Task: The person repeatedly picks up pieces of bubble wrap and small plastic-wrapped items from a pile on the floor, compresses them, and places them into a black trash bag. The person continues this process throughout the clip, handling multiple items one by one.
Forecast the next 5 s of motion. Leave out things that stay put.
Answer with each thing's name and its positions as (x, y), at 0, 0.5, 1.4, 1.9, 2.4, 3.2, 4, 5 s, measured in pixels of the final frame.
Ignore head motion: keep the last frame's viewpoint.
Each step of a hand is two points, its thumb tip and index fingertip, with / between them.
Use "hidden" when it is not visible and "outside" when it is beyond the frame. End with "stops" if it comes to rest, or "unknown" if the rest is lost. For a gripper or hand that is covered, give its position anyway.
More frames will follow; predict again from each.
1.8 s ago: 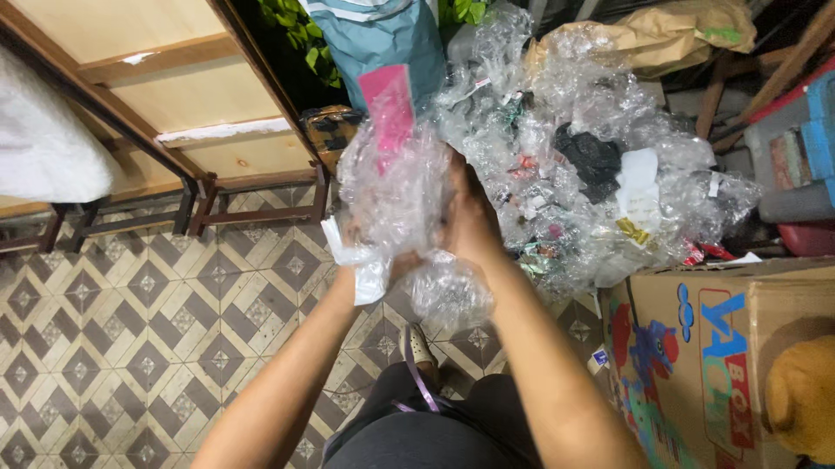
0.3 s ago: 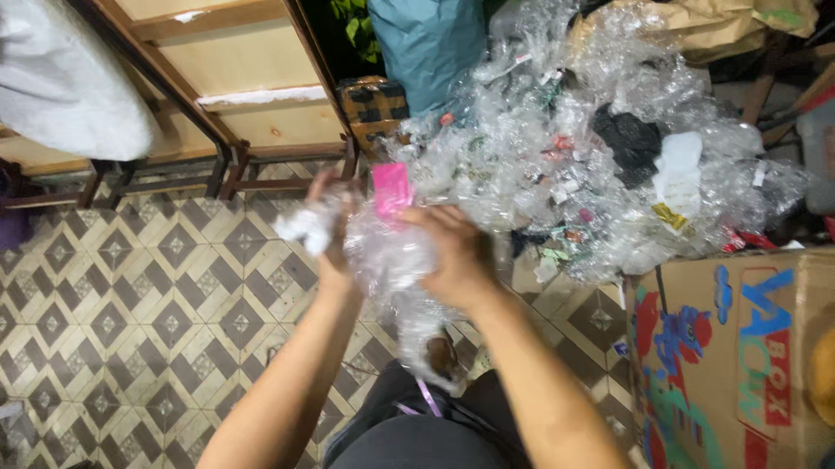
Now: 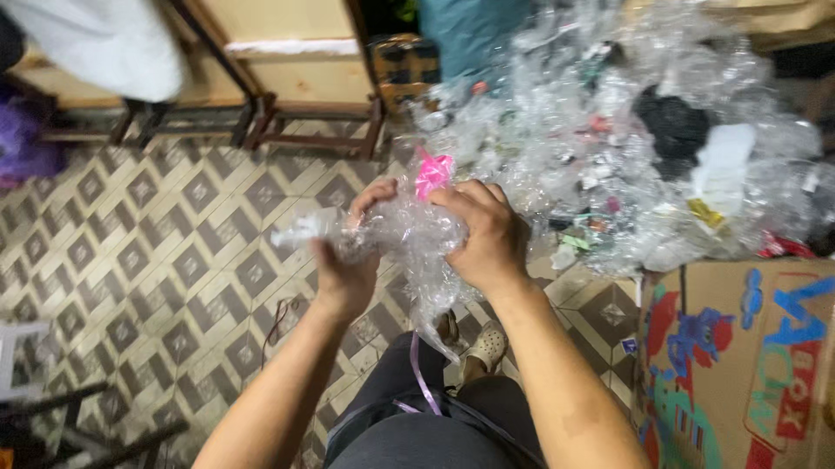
clear bubble wrap bundle with pink plastic: (420, 237) (335, 260) (218, 217) (195, 163) (112, 120) outside outside outside
small clear wrapper with white label: (320, 232) (275, 218) (147, 237) (105, 224) (26, 203) outside outside outside
left hand: (331, 232)/(370, 199) (292, 208)/(288, 190) (137, 225)/(148, 213) (96, 211)/(37, 178) (14, 184)/outside outside outside outside
right hand: (422, 230)/(422, 199) (358, 246)/(347, 210) (242, 203)/(236, 163) (203, 150)/(213, 71) (139, 106)/(97, 40) outside outside outside

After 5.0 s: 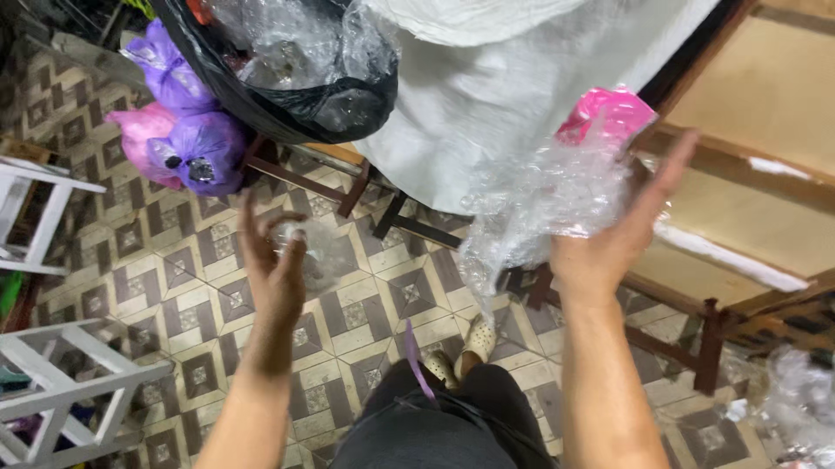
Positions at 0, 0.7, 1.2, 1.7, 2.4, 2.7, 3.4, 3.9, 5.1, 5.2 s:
clear bubble wrap bundle with pink plastic: (558, 193) (444, 116) (346, 82) outside outside (342, 48) outside outside outside outside
small clear wrapper with white label: (311, 251) (218, 181) (162, 106) (156, 61) (130, 64) (129, 59) outside hidden hidden hidden
black trash bag: (284, 72) (284, 72) (284, 72) (284, 72) (294, 64) (301, 58) outside outside (244, 14) (248, 20)
left hand: (293, 242)/(252, 200) (207, 166)/(166, 118) (158, 93)/(128, 35) (169, 73)/outside (149, 80)/(143, 38) (145, 79)/(140, 37) outside (270, 28)/outside (151, 82)/(138, 57) (153, 82)/(150, 57)
right hand: (551, 185)/(657, 144) (448, 111)/(515, 67) (364, 86)/(406, 54) (270, 1)/outside outside (313, 57)/(320, 21) outside (252, 56)/(256, 16) (239, 80)/(234, 75) (244, 90)/(242, 82)

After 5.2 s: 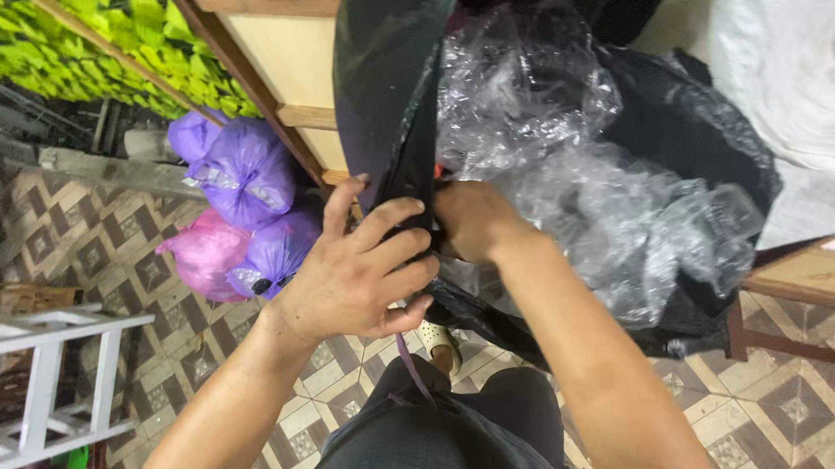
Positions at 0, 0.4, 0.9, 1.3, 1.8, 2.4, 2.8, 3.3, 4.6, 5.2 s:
black trash bag: (548, 182) (514, 182) (492, 196) (481, 186) (481, 186) (481, 186) (481, 186) (481, 186) (481, 186) hidden
left hand: (429, 294)/(429, 268) (488, 322)/(508, 295) (512, 353)/(512, 341) (460, 352)/(474, 326) (390, 355)/(388, 330) (473, 406)/(474, 391) outside/(596, 461) outside outside outside
right hand: (441, 226)/(427, 214) (618, 216)/(628, 181) (548, 248)/(533, 221) (661, 279)/(656, 261) (596, 414)/(616, 391) outside outside outside outside unknown

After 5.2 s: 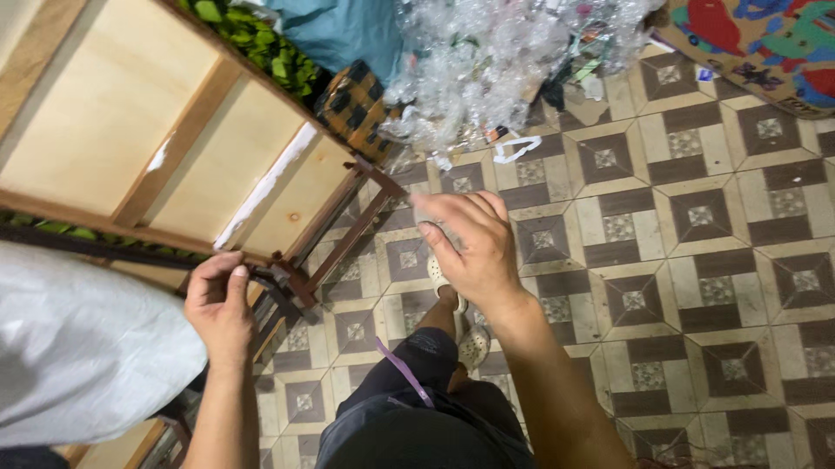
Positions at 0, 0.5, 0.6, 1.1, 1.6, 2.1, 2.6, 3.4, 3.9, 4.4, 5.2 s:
small wad of clear plastic wrap: hidden hidden hidden hidden hidden hidden hidden hidden hidden outside (453, 21)
left hand: (243, 266)/(231, 258) (338, 122)/(321, 99) (354, 93)/(342, 74) (410, 38)/(401, 21) outside outside outside (469, 12)/(468, 10) (463, 32)/(461, 29) outside/(459, 6) (452, 10)/(441, 19)
right hand: (423, 226)/(418, 201) (526, 73)/(526, 34) (540, 44)/(541, 3) outside outside outside outside outside unknown

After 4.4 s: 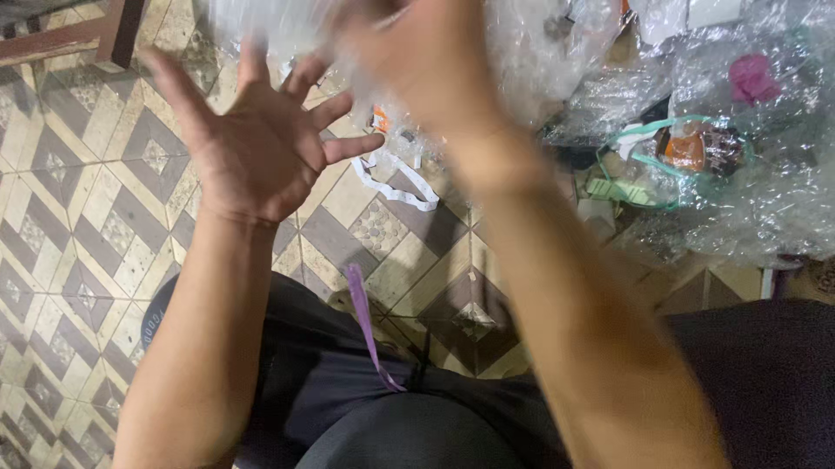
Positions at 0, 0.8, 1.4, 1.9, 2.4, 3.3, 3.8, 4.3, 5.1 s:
small wad of clear plastic wrap: (290, 23) (202, 79) (229, 78) (276, 186) (284, 344) outside outside outside outside
large wad of clear bubble wrap: hidden hidden (521, 31) (544, 106) (319, 332) outside outside hidden outside
left hand: (151, 55)/(267, 21) (183, 57)/(181, 33) (226, 73)/(177, 7) (305, 189)/(277, 157) (311, 346)/(270, 273) outside outside outside outside
right hand: (357, 44)/outside (614, 52)/outside (578, 55)/(544, 1) (588, 74)/(623, 22) (360, 420)/(317, 351) unknown

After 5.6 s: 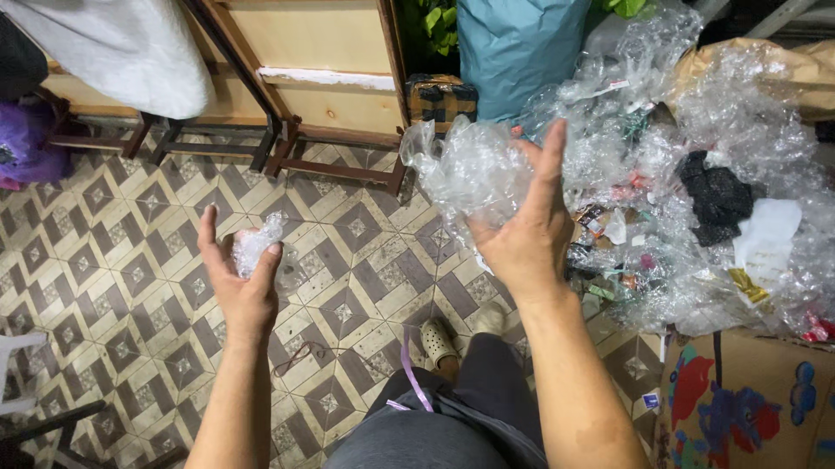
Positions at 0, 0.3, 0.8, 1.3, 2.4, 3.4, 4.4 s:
small wad of clear plastic wrap: (258, 245) (239, 250) (174, 244) (107, 219) (34, 171) outside outside
large wad of clear bubble wrap: (470, 172) (442, 154) (348, 128) (221, 114) (105, 41) outside outside
left hand: (274, 252)/(222, 217) (262, 254)/(211, 217) (197, 247)/(134, 216) (120, 211)/(104, 189) (41, 165)/(23, 146) outside outside
right hand: (468, 200)/(552, 123) (441, 187)/(509, 101) (360, 157)/(407, 67) (254, 148)/(218, 63) (136, 72)/outside outside outside

